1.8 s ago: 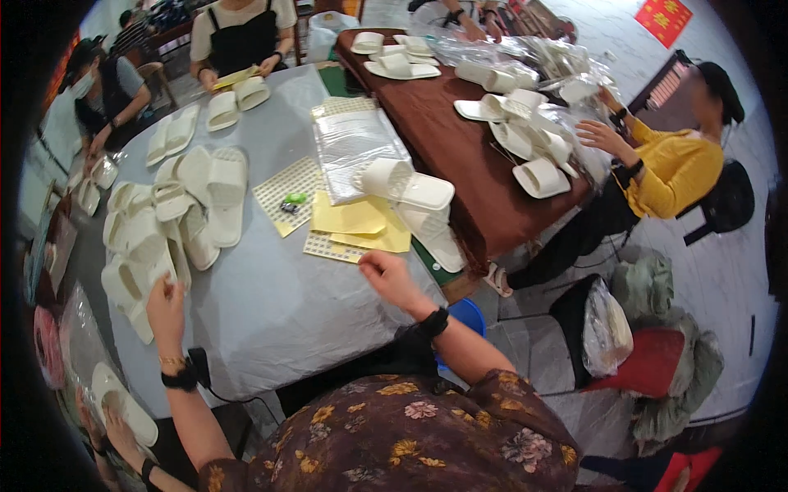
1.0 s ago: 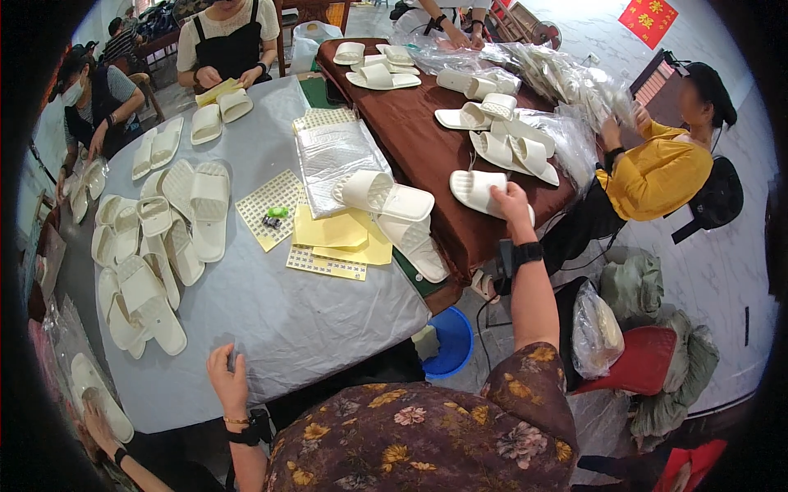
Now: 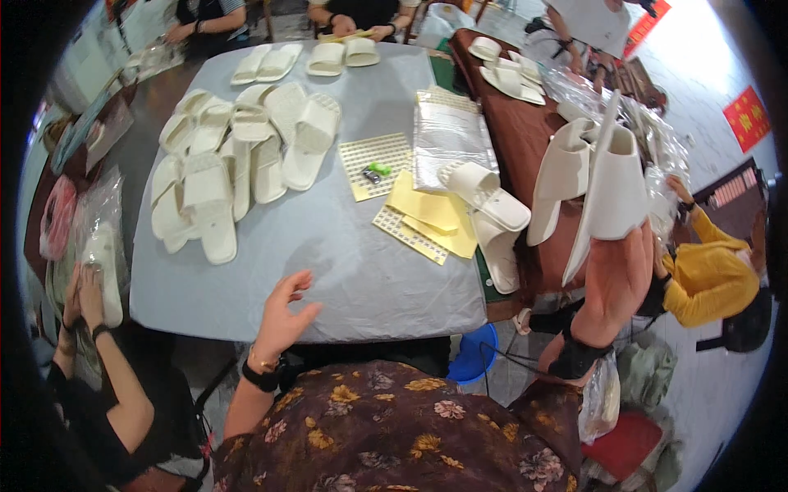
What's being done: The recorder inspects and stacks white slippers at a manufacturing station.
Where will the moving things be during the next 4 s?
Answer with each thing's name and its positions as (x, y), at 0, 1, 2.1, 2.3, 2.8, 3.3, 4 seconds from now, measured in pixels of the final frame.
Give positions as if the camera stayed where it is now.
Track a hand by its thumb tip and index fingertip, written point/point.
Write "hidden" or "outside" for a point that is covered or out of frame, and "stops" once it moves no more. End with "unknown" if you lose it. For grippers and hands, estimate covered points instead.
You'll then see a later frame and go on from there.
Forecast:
pair of white slippers: (591, 184) (332, 270) (328, 271) (330, 271) (317, 274) (313, 262) (311, 261)
left hand: (316, 306)/(306, 273) (325, 288)/(299, 259) (307, 284)/(286, 257) (301, 277)/(284, 250) (279, 289)/(266, 263) (277, 283)/(268, 258) (334, 288)/(332, 276)
right hand: (638, 231)/(633, 192) (364, 293)/(389, 246) (380, 280)/(400, 248) (362, 304)/(382, 255) (382, 272)/(382, 249) (369, 263)/(370, 238) (367, 278)/(365, 265)

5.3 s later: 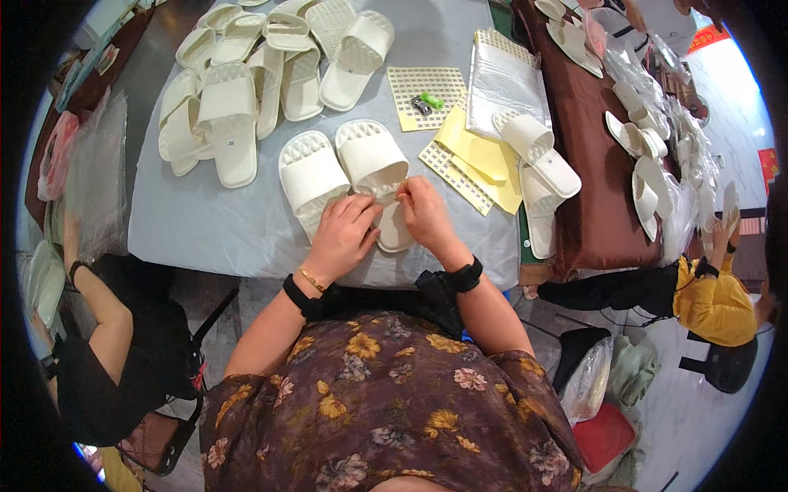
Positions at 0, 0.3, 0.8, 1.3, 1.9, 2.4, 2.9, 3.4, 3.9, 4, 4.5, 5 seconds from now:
pair of white slippers: (346, 178) (348, 180) (349, 181) (353, 181) (347, 166) (338, 180) (240, 49) stops
pair of white slippers: (653, 194) (653, 194) (653, 194) (653, 194) (653, 194) (653, 194) (653, 194) (642, 193) (640, 191) (639, 193) (668, 159) (497, 192)
left hand: (375, 232)/(379, 207) (375, 233)/(379, 207) (377, 233)/(379, 208) (376, 231)/(379, 214) (380, 195)/(359, 168) (353, 208)/(331, 186) (267, 106)/(257, 78) (319, 228)/(304, 207) (341, 229)/(323, 209) (342, 228)/(324, 206) (338, 227)/(325, 204) (352, 235)/(340, 194)
right hand: (402, 196)/(402, 193) (393, 199)/(395, 197) (395, 197)/(399, 192) (396, 200)/(407, 189) (417, 199)/(420, 196) (418, 198)/(420, 194) (464, 196)/(464, 190) (624, 202)/(634, 207) (629, 196)/(631, 198) (629, 198)/(629, 202) (702, 195)/(699, 195) (559, 232)/(550, 196)

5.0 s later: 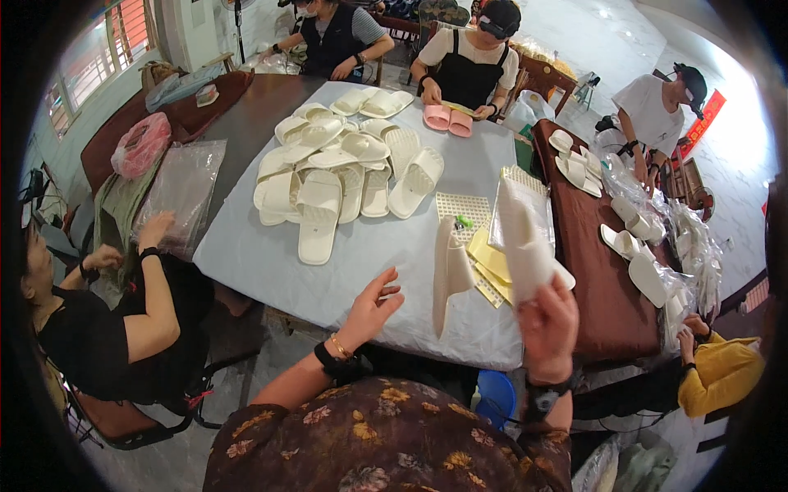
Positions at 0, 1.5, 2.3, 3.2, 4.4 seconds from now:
pair of white slippers: (499, 256) (401, 263) (400, 260) (398, 264) (397, 268)
left hand: (399, 297)/(394, 270) (416, 318)/(422, 307) (414, 309)/(419, 292) (417, 313)/(418, 292) (413, 315)/(414, 301)
right hand: (540, 284)/(534, 264) (434, 308)/(431, 302) (430, 303)/(430, 300) (430, 290)/(433, 290) (435, 292)/(440, 287)

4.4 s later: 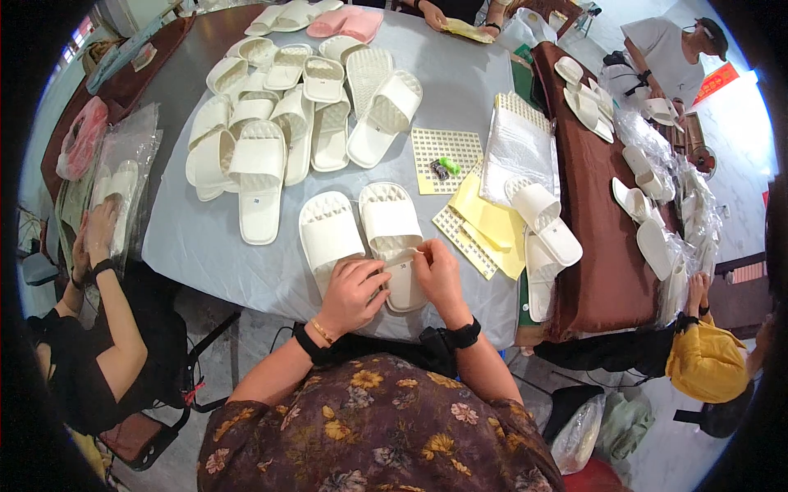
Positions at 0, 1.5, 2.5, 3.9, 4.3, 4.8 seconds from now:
pair of white slippers: (363, 239) (367, 222) (313, 204) (353, 247) (358, 258) (277, 106)
left hand: (387, 293)/(388, 277) (339, 223)/(342, 220) (273, 244)/(297, 228) (350, 267)/(344, 247) (356, 262)/(348, 261) (256, 108)/(256, 96)

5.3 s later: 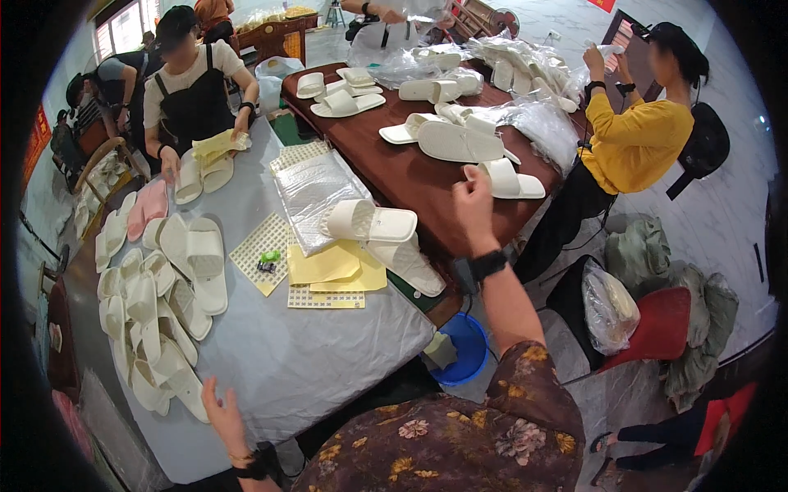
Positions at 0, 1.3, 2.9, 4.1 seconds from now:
pair of white slippers: (490, 166) (480, 191) (269, 374) (267, 370)
left hand: (229, 392)/(211, 377) (286, 393)/(274, 385) (292, 402)/(274, 381) (296, 391)/(287, 377)
right hand: (458, 184)/(463, 171) (490, 184)/(486, 184) (316, 368)/(299, 337) (313, 328)/(307, 318)

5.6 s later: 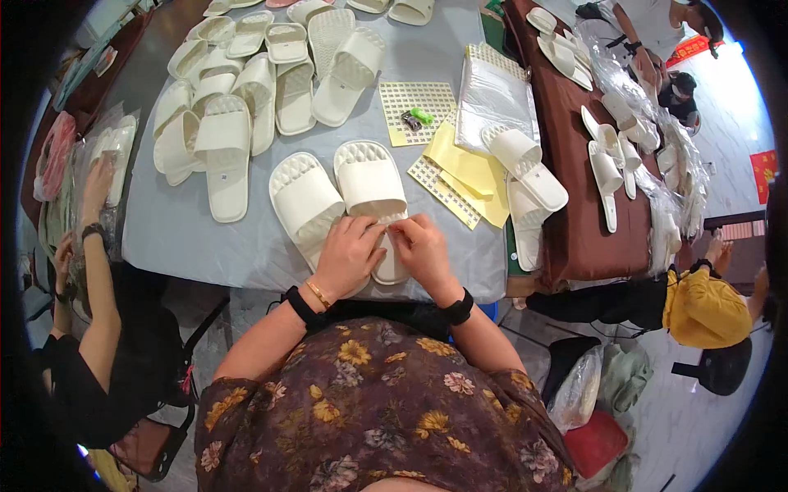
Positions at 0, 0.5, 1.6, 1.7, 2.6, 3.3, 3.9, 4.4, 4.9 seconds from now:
right hand: (398, 234)/(396, 227) (387, 231)/(388, 227) (383, 230)/(386, 224) (382, 230)/(384, 224) (435, 198)/(435, 196) (471, 165)/(477, 163) (470, 179)/(470, 177) (446, 179)/(445, 176) (415, 138)/(417, 135)

